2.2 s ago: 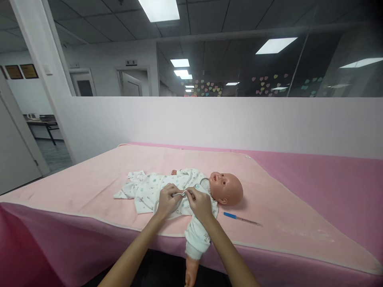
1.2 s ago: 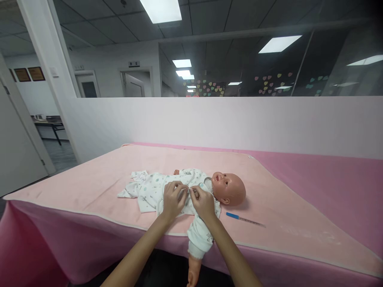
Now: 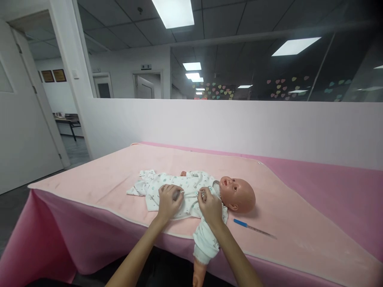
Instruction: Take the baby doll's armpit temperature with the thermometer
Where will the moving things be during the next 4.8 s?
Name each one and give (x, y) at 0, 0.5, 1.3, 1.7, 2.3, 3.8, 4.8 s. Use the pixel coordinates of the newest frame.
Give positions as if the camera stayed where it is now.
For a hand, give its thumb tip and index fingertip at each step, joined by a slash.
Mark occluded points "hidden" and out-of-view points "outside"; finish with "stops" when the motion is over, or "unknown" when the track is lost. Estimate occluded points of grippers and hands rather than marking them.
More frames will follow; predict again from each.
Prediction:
left hand: (182, 194)/(184, 194) (182, 197)/(184, 190) (172, 189)/(173, 200) (183, 196)/(184, 194) (183, 197)/(185, 192) (180, 195)/(182, 193) (175, 189)/(172, 196)
right hand: (200, 192)/(199, 193) (186, 196)/(186, 194) (189, 194)/(188, 195) (189, 193)/(189, 194) (188, 196)/(186, 193) (187, 193)/(187, 196) (195, 188)/(192, 192)

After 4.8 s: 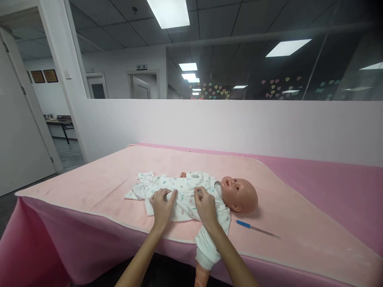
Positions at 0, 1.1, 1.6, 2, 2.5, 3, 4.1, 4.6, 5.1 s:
glass thermometer with blue end: (257, 229) (260, 226) (264, 233) (252, 223) (290, 165) (280, 178) (249, 223) (259, 223) (257, 223)
left hand: (176, 191)/(173, 198) (168, 192)/(175, 189) (170, 192)/(176, 192) (170, 193)/(176, 193) (170, 193)/(176, 193) (171, 193)/(176, 194) (173, 192)/(175, 187) (212, 189)/(214, 188) (208, 190)/(209, 188)
right hand: (196, 190)/(194, 193) (273, 228)/(272, 233) (261, 223)/(261, 232) (246, 215)/(254, 230) (231, 181)/(227, 195) (257, 178)/(236, 184) (242, 209)/(234, 216) (274, 215)/(273, 218) (211, 185)/(207, 179)

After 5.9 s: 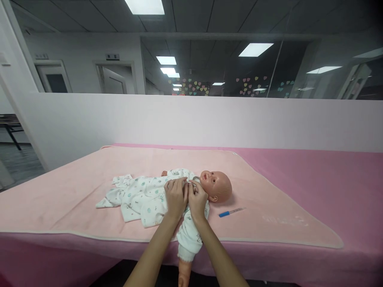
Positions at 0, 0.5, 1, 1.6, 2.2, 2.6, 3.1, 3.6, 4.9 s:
left hand: (186, 185)/(187, 180) (187, 186)/(189, 183) (187, 186)/(190, 184) (187, 186)/(190, 183) (172, 191)/(175, 187) (173, 192)/(176, 190) (174, 192)/(176, 190) (174, 190)/(176, 190) (160, 197)/(164, 193)
right hand: (192, 184)/(188, 182) (192, 185)/(188, 182) (193, 186)/(190, 185) (192, 185)/(191, 186) (192, 186)/(190, 183) (181, 192)/(177, 188) (179, 191)/(177, 192) (179, 191)/(177, 193) (182, 190)/(180, 192)

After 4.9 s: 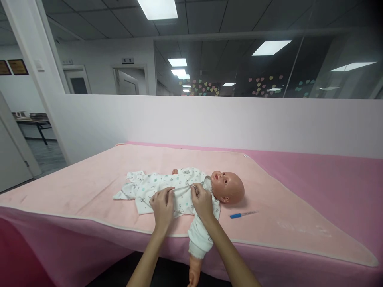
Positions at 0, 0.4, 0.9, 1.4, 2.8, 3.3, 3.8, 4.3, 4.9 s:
glass thermometer with blue end: (244, 214) (244, 214) (244, 214) (244, 214) (244, 214) (244, 214) (243, 213) (238, 191) hidden
left hand: (173, 192)/(176, 189) (174, 193)/(176, 191) (173, 192)/(176, 190) (172, 192)/(175, 190) (171, 192)/(173, 190) (168, 194)/(173, 190) (195, 182)/(198, 183) (186, 169)/(184, 174) (196, 166)/(194, 166)
right hand: (193, 187)/(191, 189) (194, 187)/(191, 190) (195, 187)/(192, 189) (195, 187)/(192, 189) (195, 186)/(193, 190) (198, 187)/(198, 185) (257, 210)/(249, 204) (253, 194)/(247, 195) (194, 158)/(197, 153)

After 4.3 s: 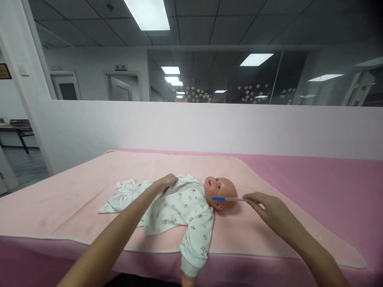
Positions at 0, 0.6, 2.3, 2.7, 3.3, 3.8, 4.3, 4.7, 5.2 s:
left hand: (179, 177)/(177, 183) (189, 173)/(187, 173) (184, 175)/(179, 183) (184, 175)/(179, 182) (184, 175)/(179, 183) (184, 174)/(179, 183) (187, 170)/(187, 170) (198, 180)/(198, 182) unknown
right hand: (246, 201)/(240, 203) (187, 165)/(190, 160) (229, 182)/(224, 183) (226, 176)/(221, 177) (228, 171)/(221, 176) (227, 172)/(221, 175) (227, 172)/(220, 177) (226, 173)/(222, 176) (193, 183)/(188, 182)

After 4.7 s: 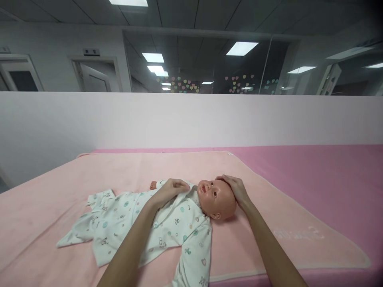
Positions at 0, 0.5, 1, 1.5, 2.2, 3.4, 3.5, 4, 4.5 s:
glass thermometer with blue end: hidden hidden (225, 182) (238, 235) stops
right hand: (223, 176)/(218, 180) (184, 191)/(179, 190) (251, 190)/(237, 183) (254, 235)/(250, 229) (190, 204)/(181, 200) (188, 200)/(183, 196) (189, 201)/(183, 197) (190, 201)/(184, 201) (187, 201)/(182, 198)

